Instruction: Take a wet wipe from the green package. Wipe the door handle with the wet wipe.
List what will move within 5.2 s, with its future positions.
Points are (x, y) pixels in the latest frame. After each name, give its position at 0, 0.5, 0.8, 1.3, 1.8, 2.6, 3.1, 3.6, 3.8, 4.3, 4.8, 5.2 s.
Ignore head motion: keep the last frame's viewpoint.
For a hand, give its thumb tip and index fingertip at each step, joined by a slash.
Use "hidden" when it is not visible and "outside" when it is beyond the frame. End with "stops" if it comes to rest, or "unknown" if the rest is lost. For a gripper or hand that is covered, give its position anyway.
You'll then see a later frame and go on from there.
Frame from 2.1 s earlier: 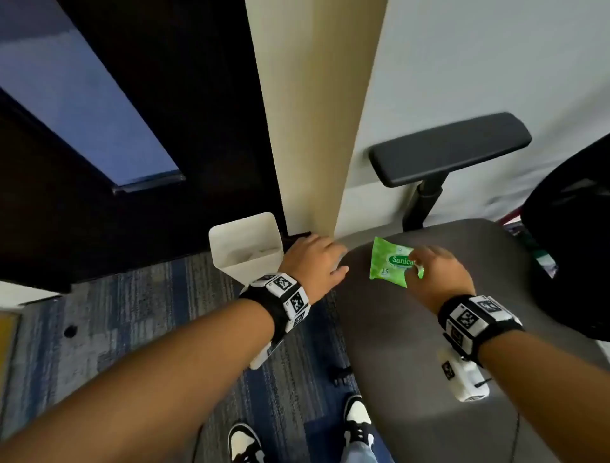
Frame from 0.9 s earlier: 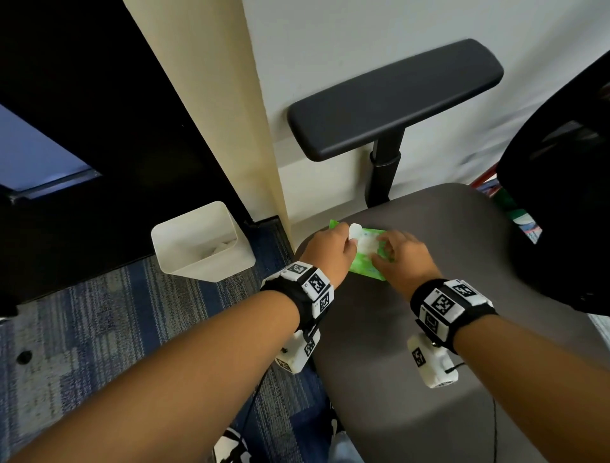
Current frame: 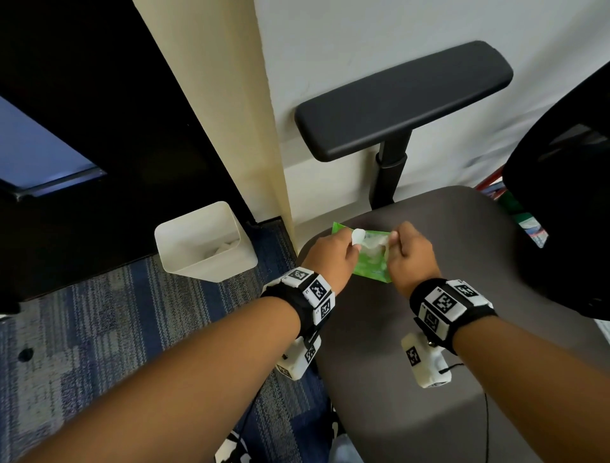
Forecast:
white wet wipe: (378, 244) (391, 223) (384, 225) (378, 244) (360, 251) (162, 167) hidden hidden hidden hidden hidden hidden
left hand: (357, 245)/(347, 251) (373, 286)/(376, 256) (372, 298)/(381, 260) (378, 305)/(386, 270) (352, 259)/(347, 252) (143, 162)/(158, 167) unknown
right hand: (393, 233)/(394, 245) (411, 220)/(408, 231) (401, 222)/(404, 234) (389, 227)/(382, 227) (369, 235)/(363, 232) (120, 173)/(149, 136) unknown

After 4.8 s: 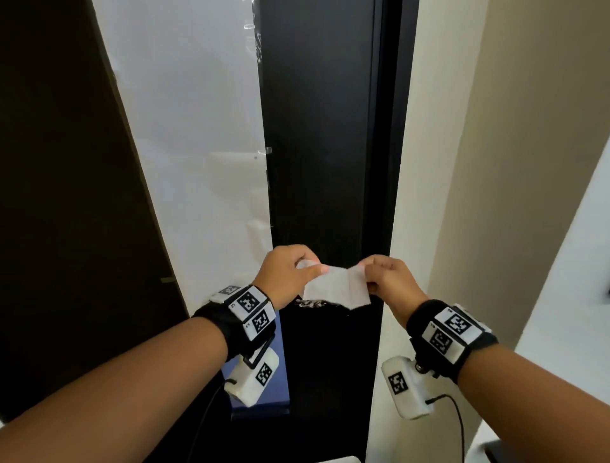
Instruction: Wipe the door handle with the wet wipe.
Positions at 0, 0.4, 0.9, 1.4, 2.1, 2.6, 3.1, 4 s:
white wet wipe: (336, 285) (346, 291) (367, 285) (369, 280) (348, 280) (339, 286) stops
left hand: (326, 264)/(321, 268) (334, 263)/(335, 262) (319, 255)/(320, 248) (317, 272)/(316, 244) (316, 275)/(316, 246) (318, 274)/(317, 247) (316, 271)/(316, 249) (307, 275)/(308, 254)
right hand: (361, 275)/(353, 275) (341, 273)/(335, 274) (365, 265)/(359, 267) (377, 271)/(370, 264) (354, 295)/(344, 280) (354, 299)/(341, 288) (352, 303)/(343, 286) (344, 312)/(343, 286)

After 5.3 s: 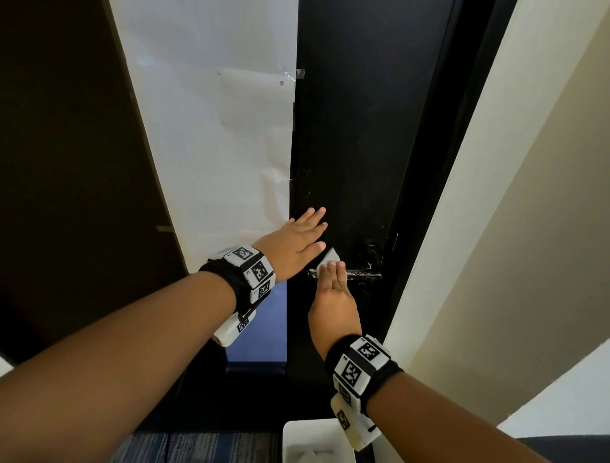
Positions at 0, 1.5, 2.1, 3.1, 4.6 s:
white wet wipe: (329, 261) (330, 306) (340, 282) (340, 292) (341, 265)
left hand: (321, 244)/(326, 222) (303, 268)/(305, 260) (311, 287)/(318, 269) (330, 284)/(327, 289) (328, 268)/(330, 254)
right hand: (324, 295)/(326, 263) (336, 274)/(317, 280) (346, 253)/(330, 252) (346, 267)/(334, 273) (347, 258)/(342, 257)

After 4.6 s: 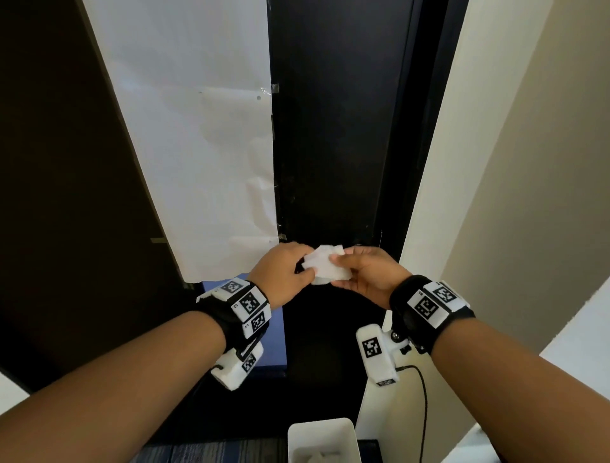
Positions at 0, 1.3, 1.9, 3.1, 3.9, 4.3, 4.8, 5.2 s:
white wet wipe: (327, 264) (289, 277) (316, 259) (352, 264) hidden hidden (331, 279) (384, 281)
left hand: (314, 268)/(316, 254) (294, 247)/(299, 221) (290, 241)/(300, 223) (325, 237)/(331, 235) (300, 250)/(303, 213) (305, 247)/(303, 214) (304, 244)/(302, 215) (304, 241)/(302, 214)
right hand: (332, 257)/(329, 257) (295, 267)/(293, 271) (321, 247)/(311, 251) (359, 259)/(353, 253) (353, 268)/(346, 268) (332, 284)/(324, 272) (343, 288)/(328, 276) (397, 275)/(386, 269)

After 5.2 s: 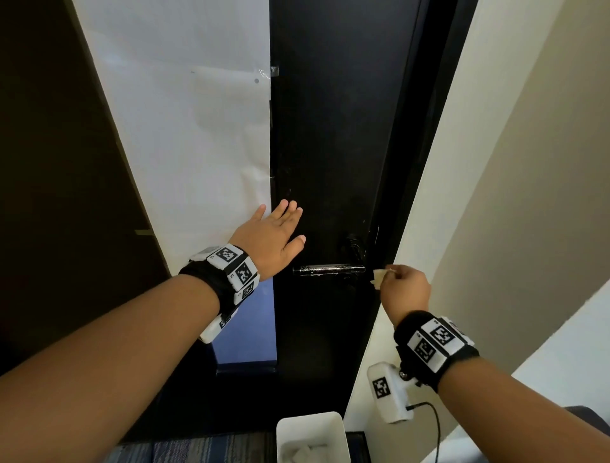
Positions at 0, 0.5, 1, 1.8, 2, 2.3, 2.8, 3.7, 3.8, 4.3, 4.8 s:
white wet wipe: (380, 278) (355, 274) (330, 275) (273, 270) (293, 266) (316, 259) (318, 266) (350, 252) (347, 254) (301, 264) hidden
left hand: (301, 235)/(299, 207) (299, 236)/(298, 206) (299, 235)/(299, 206) (291, 227)/(298, 213) (283, 217)/(293, 207) (296, 244)/(303, 246) (309, 253)/(304, 267) (296, 233)/(296, 212) (295, 235)/(295, 211) (293, 230)/(293, 210) (293, 228)/(294, 209)
right hand: (394, 272)/(383, 265) (365, 272)/(358, 270) (338, 275)/(335, 272) (279, 267)/(275, 272) (308, 261)/(301, 253) (332, 256)/(321, 249) (330, 262)/(323, 255) (358, 257)/(356, 259) (354, 260)/(353, 262) (311, 264)/(306, 270) (293, 282)/(292, 285)

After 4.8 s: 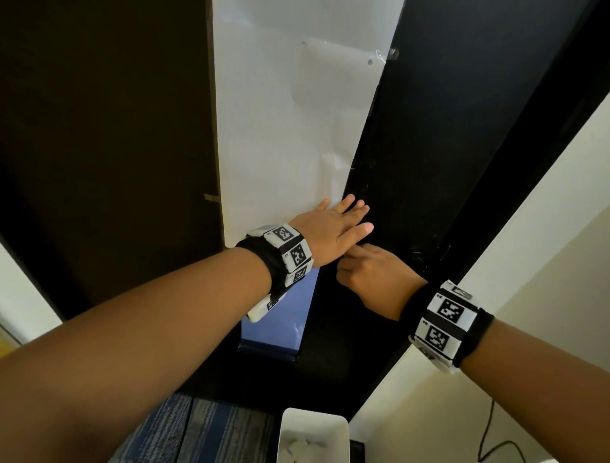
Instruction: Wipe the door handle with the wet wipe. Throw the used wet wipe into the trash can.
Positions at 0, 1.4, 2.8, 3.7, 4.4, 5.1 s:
white wet wipe: hidden (424, 264) (358, 279) (355, 313) (338, 380) (322, 432)
left hand: (365, 226)/(366, 207) (375, 230)/(374, 207) (377, 232)/(371, 208) (365, 272)/(359, 258) (321, 380)/(316, 354) (304, 435)/(298, 411)
right hand: (351, 282)/(347, 284) (431, 265)/(425, 261) (362, 280)/(357, 278) (363, 310)/(357, 313) (347, 381)/(342, 386) (331, 433)/(325, 430)

